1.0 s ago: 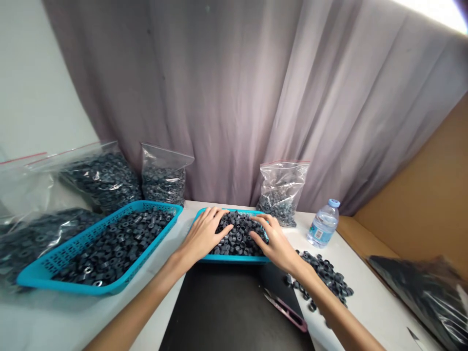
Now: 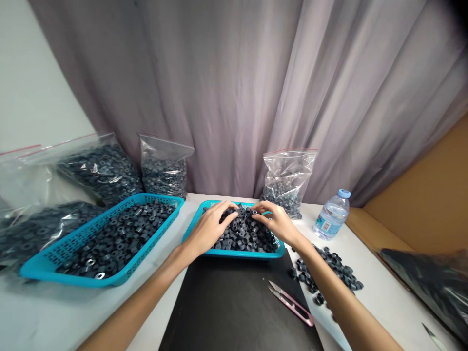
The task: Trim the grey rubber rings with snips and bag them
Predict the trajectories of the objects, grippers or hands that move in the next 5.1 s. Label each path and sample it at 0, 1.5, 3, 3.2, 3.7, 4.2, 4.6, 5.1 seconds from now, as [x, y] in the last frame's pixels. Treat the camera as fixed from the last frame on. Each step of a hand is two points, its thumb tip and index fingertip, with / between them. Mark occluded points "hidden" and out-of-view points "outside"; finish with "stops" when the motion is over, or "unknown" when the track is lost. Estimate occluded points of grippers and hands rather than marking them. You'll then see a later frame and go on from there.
handful of grey rubber rings: [244, 214] [241, 217] [247, 288] [242, 287] [249, 300] [254, 302] [256, 301] [242, 291]
grey rubber ring: hidden hidden hidden hidden outside [287, 334] [271, 297] hidden
left hand: [238, 213]/[241, 211] [238, 208]/[236, 210] [243, 299]/[246, 288] [239, 281]/[242, 272] [240, 268]/[244, 255] [264, 312]/[266, 294] [257, 306]/[261, 289] [273, 309]/[276, 313]
right hand: [254, 214]/[251, 211] [254, 207]/[253, 207] [251, 277]/[247, 276] [247, 285]/[242, 278] [267, 268]/[271, 277] [283, 347]/[283, 339] [271, 305]/[264, 295] [300, 271]/[294, 267]

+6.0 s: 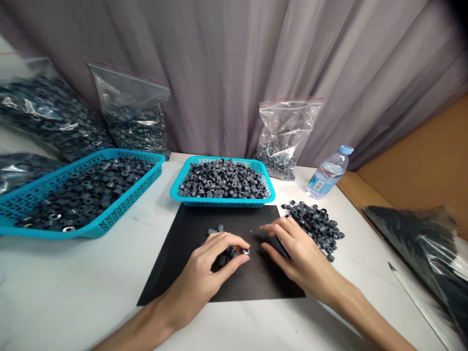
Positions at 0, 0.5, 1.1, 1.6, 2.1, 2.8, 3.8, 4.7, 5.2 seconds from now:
grey rubber ring: [246, 252] [249, 253] [232, 234] [237, 236] [240, 242] hidden hidden hidden hidden
grey rubber ring: hidden hidden hidden [245, 252] [250, 248] [247, 252] [250, 253] [256, 255] [255, 255]
left hand: [244, 256]/[247, 251] [246, 260]/[249, 254] [232, 230]/[231, 230] [239, 242]/[243, 230] [241, 247]/[245, 235] [240, 260]/[248, 255] [238, 246]/[244, 242] [240, 242]/[243, 241] [241, 249]/[239, 244]
right hand: [267, 244]/[261, 233] [258, 261]/[250, 254] [239, 265]/[232, 248] [252, 249]/[247, 250] [253, 247]/[252, 251] [250, 251]/[251, 255] [257, 255]/[252, 252] [262, 259]/[258, 255] [262, 259]/[255, 254]

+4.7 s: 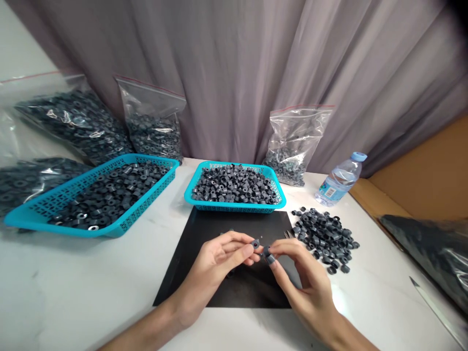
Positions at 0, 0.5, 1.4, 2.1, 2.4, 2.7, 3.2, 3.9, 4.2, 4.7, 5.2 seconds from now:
left hand: [254, 245]/[256, 244] [256, 252]/[252, 247] [256, 254]/[255, 246] [256, 255]/[258, 244] [259, 261]/[262, 250] [260, 260]/[262, 249] [259, 260]/[261, 252] [260, 251]/[267, 249] [254, 248]/[262, 246] [251, 246]/[267, 258] [256, 254]/[266, 258]
right hand: [276, 263]/[273, 258] [276, 263]/[269, 258] [276, 263]/[271, 257] [277, 264]/[272, 254] [274, 270]/[264, 257] [274, 268]/[262, 254] [278, 260]/[273, 246] [278, 258]/[269, 251] [280, 257]/[265, 248] [275, 258]/[262, 249] [265, 260]/[262, 249]

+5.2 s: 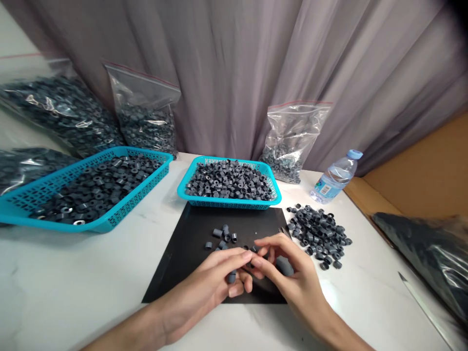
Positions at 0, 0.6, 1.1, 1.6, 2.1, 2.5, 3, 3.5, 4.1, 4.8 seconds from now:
left hand: [249, 251]/[259, 255] [233, 229]/[242, 243] [240, 246]/[233, 250] [248, 257]/[244, 251] [252, 253]/[250, 269] [254, 254]/[251, 253] [250, 248]/[258, 247] [249, 251]/[258, 251] [218, 219]/[221, 230] [234, 232]/[233, 254]
right hand: [258, 257]/[255, 246] [254, 258]/[248, 242] [255, 257]/[251, 254] [255, 252]/[248, 249] [261, 265]/[252, 259] [267, 259]/[260, 249] [272, 259]/[265, 244] [271, 261]/[268, 245] [253, 275]/[241, 258] [256, 276]/[243, 255]

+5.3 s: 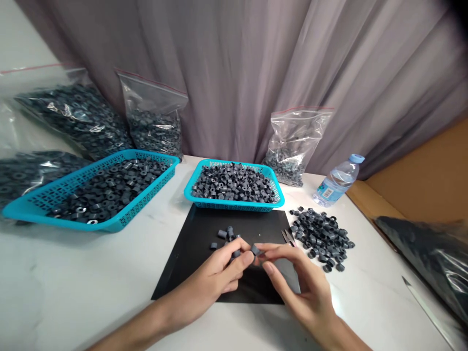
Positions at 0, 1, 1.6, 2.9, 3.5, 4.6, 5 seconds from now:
left hand: [255, 251]/[258, 264] [251, 244]/[264, 253] [258, 256]/[264, 251] [233, 220]/[226, 245] [242, 232]/[236, 250] [265, 267]/[263, 272] [259, 262]/[255, 276]
right hand: [269, 269]/[264, 259] [272, 257]/[274, 247] [276, 252]/[271, 249] [248, 292]/[232, 270] [250, 289]/[235, 267] [266, 266]/[258, 261] [267, 266]/[257, 256]

